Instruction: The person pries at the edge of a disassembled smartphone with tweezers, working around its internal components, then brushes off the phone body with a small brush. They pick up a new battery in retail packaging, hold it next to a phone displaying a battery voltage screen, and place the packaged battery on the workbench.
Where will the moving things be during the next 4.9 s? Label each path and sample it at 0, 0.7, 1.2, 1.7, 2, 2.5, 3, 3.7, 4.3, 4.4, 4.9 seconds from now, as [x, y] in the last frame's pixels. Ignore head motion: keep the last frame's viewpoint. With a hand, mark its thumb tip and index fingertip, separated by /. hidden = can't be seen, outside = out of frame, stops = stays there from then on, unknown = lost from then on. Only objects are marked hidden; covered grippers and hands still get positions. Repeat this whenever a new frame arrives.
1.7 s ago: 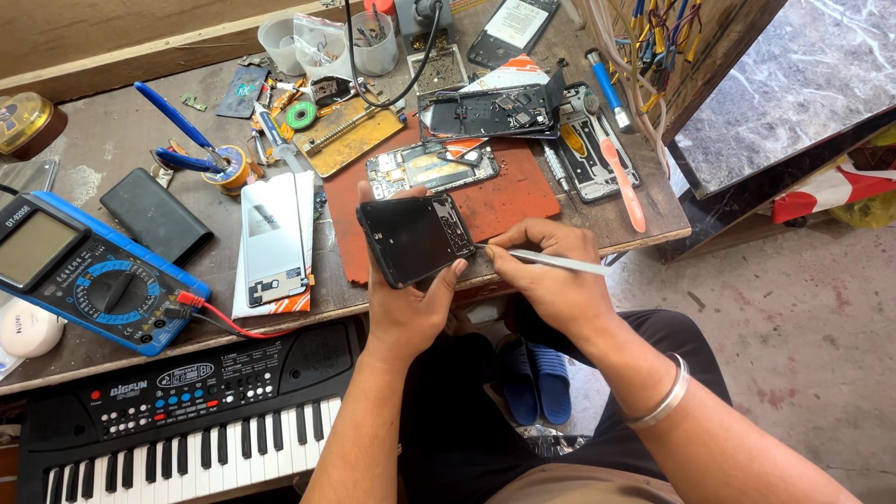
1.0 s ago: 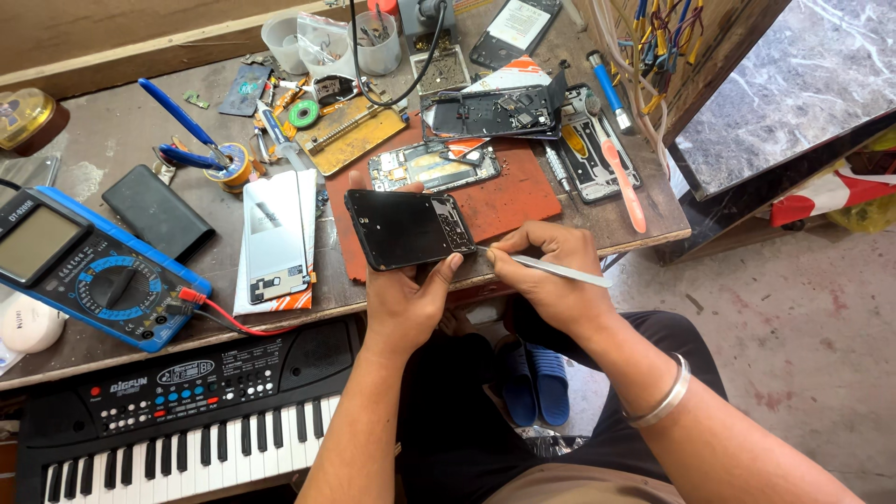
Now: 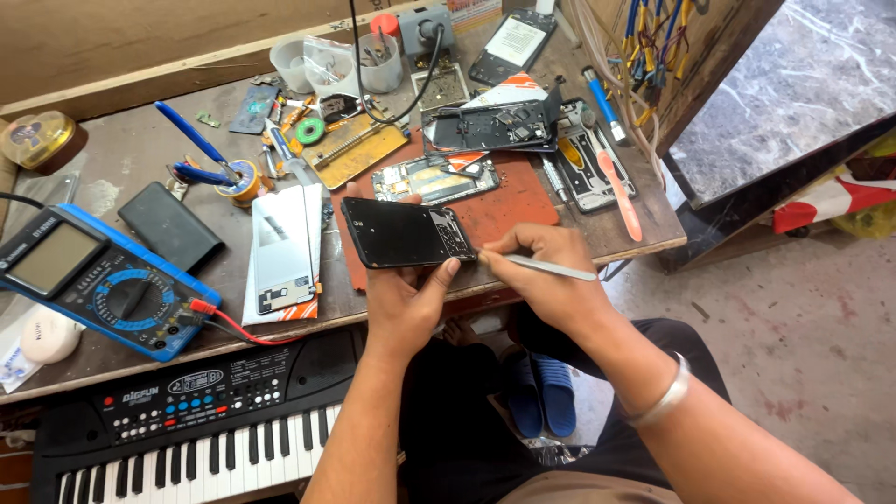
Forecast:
black smartphone frame with silver patterned end: [407, 232] [404, 231] [403, 234] [403, 232] [402, 231] [402, 229] [400, 228] [404, 277] [366, 424] [391, 460] [477, 453]
silver metal tweezers: [542, 265] [525, 253] [530, 262] [533, 266] [497, 224] [498, 227] [486, 216] [650, 285] [723, 381] [757, 404] [720, 391]
left hand: [451, 265]/[373, 199] [450, 263]/[367, 197] [449, 265]/[365, 197] [448, 264]/[363, 196] [448, 260]/[384, 192] [448, 261]/[356, 194] [443, 261]/[352, 198] [454, 326]/[344, 215] [401, 302]/[478, 280] [375, 351]/[436, 295] [395, 448]/[422, 390]
right hand: [484, 257]/[490, 251] [480, 247]/[483, 239] [475, 249]/[478, 243] [487, 261]/[491, 257] [462, 224]/[470, 228] [465, 226]/[471, 226] [455, 216]/[455, 213] [570, 267]/[580, 259] [636, 422]/[663, 359] [702, 463]/[729, 407] [627, 423]/[678, 392]

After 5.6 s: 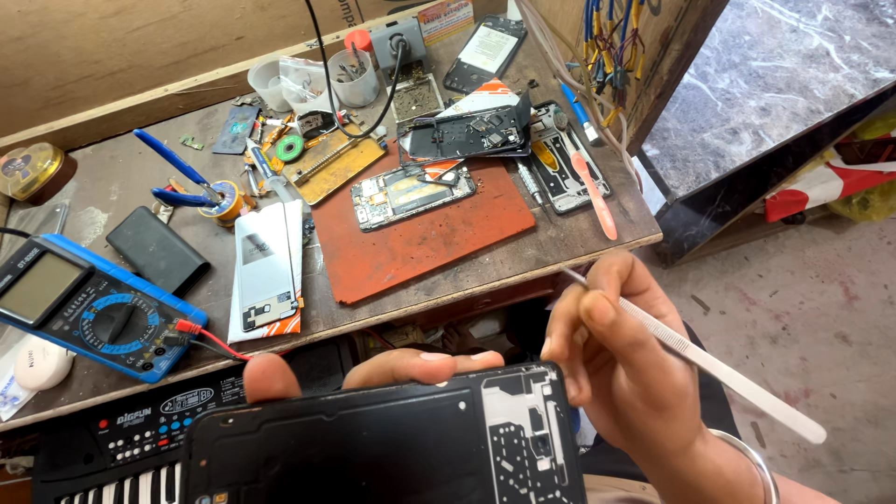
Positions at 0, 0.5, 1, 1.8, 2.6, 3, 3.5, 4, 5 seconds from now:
black smartphone frame with silver patterned end: [381, 455] [400, 455] [371, 442] [330, 452] [366, 453] [383, 443] [357, 394] [357, 394] [382, 295]
silver metal tweezers: [696, 356] [674, 397] [674, 397] [684, 411] [661, 419] [643, 434] [670, 416] [681, 404] [609, 385]
left hand: [278, 365]/[435, 375] [280, 383]/[442, 381] [265, 363]/[424, 361] [265, 388]/[430, 364] [293, 389]/[445, 351] [276, 372]/[421, 336] [377, 456]/[404, 322] [373, 469]/[418, 325] [365, 355]/[402, 264]
right hand: [599, 304]/[598, 314] [563, 399]/[597, 346] [563, 339]/[600, 333] [558, 414]/[611, 378] [544, 420]/[609, 391] [540, 400]/[620, 403] [573, 387]/[640, 374] [573, 369]/[641, 366] [515, 328]/[562, 331]

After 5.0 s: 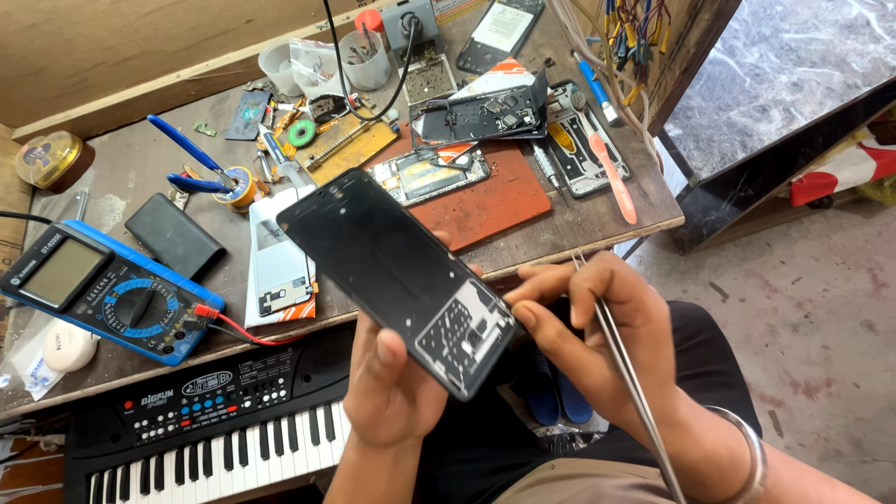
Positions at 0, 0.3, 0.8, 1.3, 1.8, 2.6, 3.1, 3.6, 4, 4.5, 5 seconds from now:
black smartphone frame with silver patterned end: [396, 280] [400, 215] [398, 185] [418, 210] [410, 205] [394, 206] [395, 207] [426, 203] [467, 224] [435, 207] [467, 229]
silver metal tweezers: [627, 371] [563, 297] [534, 235] [538, 232] [572, 243] [537, 238] [540, 243] [535, 233] [555, 208] [555, 233] [554, 204]
left hand: [381, 339]/[416, 249] [395, 258]/[404, 201] [360, 203]/[407, 167] [377, 205]/[434, 173] [413, 208]/[403, 170] [396, 208]/[390, 172] [400, 208]/[386, 174] [435, 212]/[416, 177] [465, 237]/[463, 195] [439, 214]/[428, 175] [463, 238]/[467, 185]
right hand: [531, 314]/[579, 317] [495, 252]/[532, 255] [477, 188]/[508, 195] [482, 188]/[510, 193] [524, 187]/[500, 192] [475, 225]/[485, 218] [479, 226]/[491, 221] [477, 215]/[485, 207] [495, 180]/[504, 182] [487, 219]/[507, 223] [499, 177]/[509, 175]

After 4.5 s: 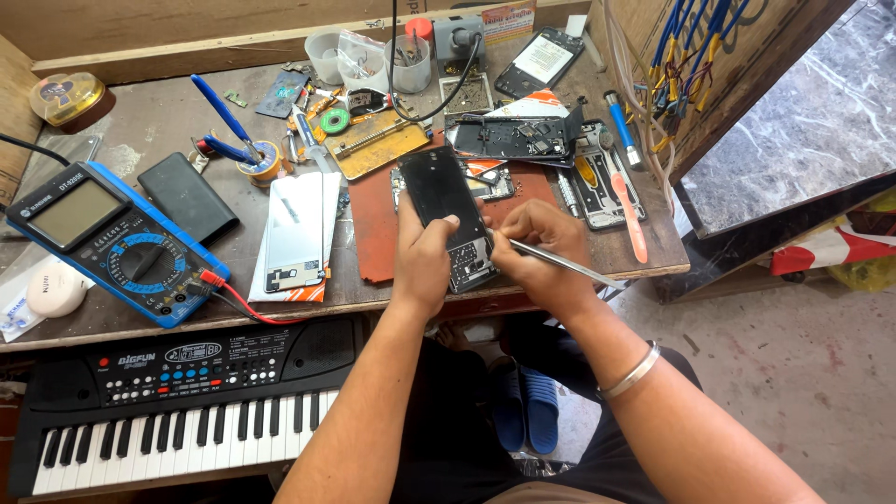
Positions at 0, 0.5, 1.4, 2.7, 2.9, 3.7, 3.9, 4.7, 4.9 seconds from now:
black smartphone frame with silver patterned end: [448, 216] [476, 241] [471, 236] [469, 249] stops
silver metal tweezers: [560, 260] [563, 233] [589, 244] [545, 244] [544, 245] [546, 249] [553, 243] [538, 261] [537, 258]
left hand: [451, 223]/[446, 184] [472, 250]/[483, 200] [470, 246]/[480, 196] [466, 224]/[477, 201] [466, 226]/[475, 203] [462, 226]/[473, 190] [466, 228]/[479, 193] [464, 226]/[476, 195] [466, 225]/[477, 200]
right hand: [496, 236]/[515, 243] [515, 198]/[524, 198] [564, 189]/[537, 177] [499, 222]/[504, 214] [501, 221]/[508, 218] [502, 225]/[512, 227] [505, 215]/[514, 220] [489, 231]/[497, 227] [490, 228]/[495, 218]

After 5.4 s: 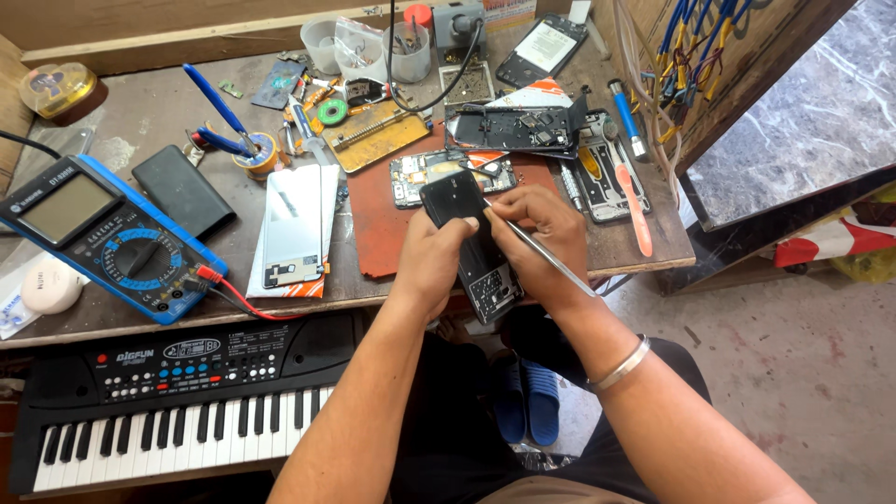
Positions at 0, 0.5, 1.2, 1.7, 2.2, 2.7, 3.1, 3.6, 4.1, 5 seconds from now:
silver metal tweezers: [539, 249] [540, 259] [542, 260] [544, 253] [546, 244] [558, 256] [557, 261] [557, 243] [581, 213] [574, 250]
left hand: [470, 220]/[481, 197] [464, 222]/[475, 195] [470, 225]/[480, 211] [474, 225]/[484, 216] [475, 225]/[486, 215] [471, 227]/[486, 210] [471, 226]/[486, 209] [475, 227]/[490, 212] [460, 231]/[492, 201] [447, 211]/[470, 179]
right hand: [493, 217]/[501, 215] [488, 223]/[496, 223] [489, 224]/[502, 226] [492, 222]/[504, 223] [495, 216]/[505, 216] [492, 231]/[508, 231] [493, 234]/[506, 233] [496, 216]/[502, 214] [514, 188]/[522, 178] [528, 181]/[508, 182]

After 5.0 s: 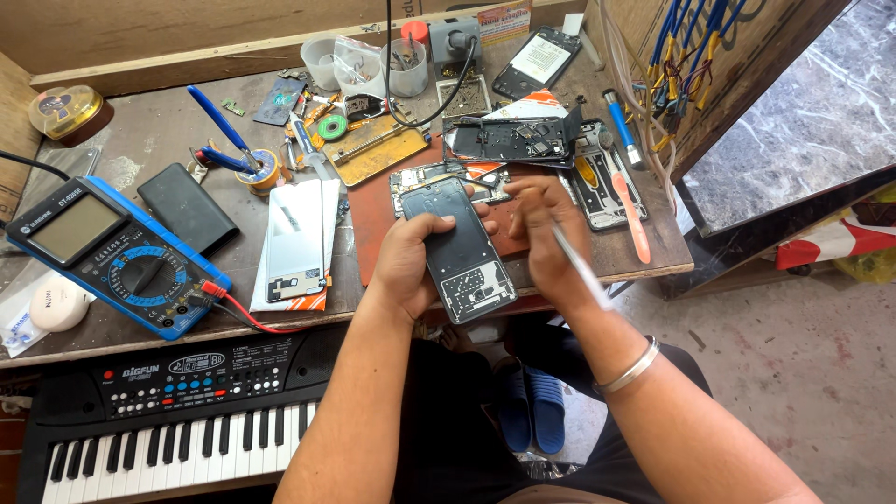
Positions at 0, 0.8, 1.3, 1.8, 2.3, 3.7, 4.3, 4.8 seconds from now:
black smartphone frame with silver patterned end: [458, 249] [460, 261] [471, 271] [463, 262] [465, 266] [472, 255] [472, 263] [460, 264]
silver metal tweezers: [574, 258] [556, 248] [538, 258] [553, 260] [557, 254] [540, 240] [542, 237] [572, 228]
left hand: [447, 222]/[469, 189] [456, 232]/[483, 205] [470, 242]/[492, 226] [458, 232]/[482, 208] [462, 239]/[489, 216] [470, 231]/[482, 212] [471, 236]/[489, 219] [457, 236]/[490, 215]
right hand: [526, 190]/[507, 192] [513, 200]/[549, 190] [493, 207]/[519, 202] [495, 221]/[527, 206] [523, 190]/[540, 191] [493, 215]/[505, 209] [500, 211]/[509, 211] [527, 193]/[544, 186]

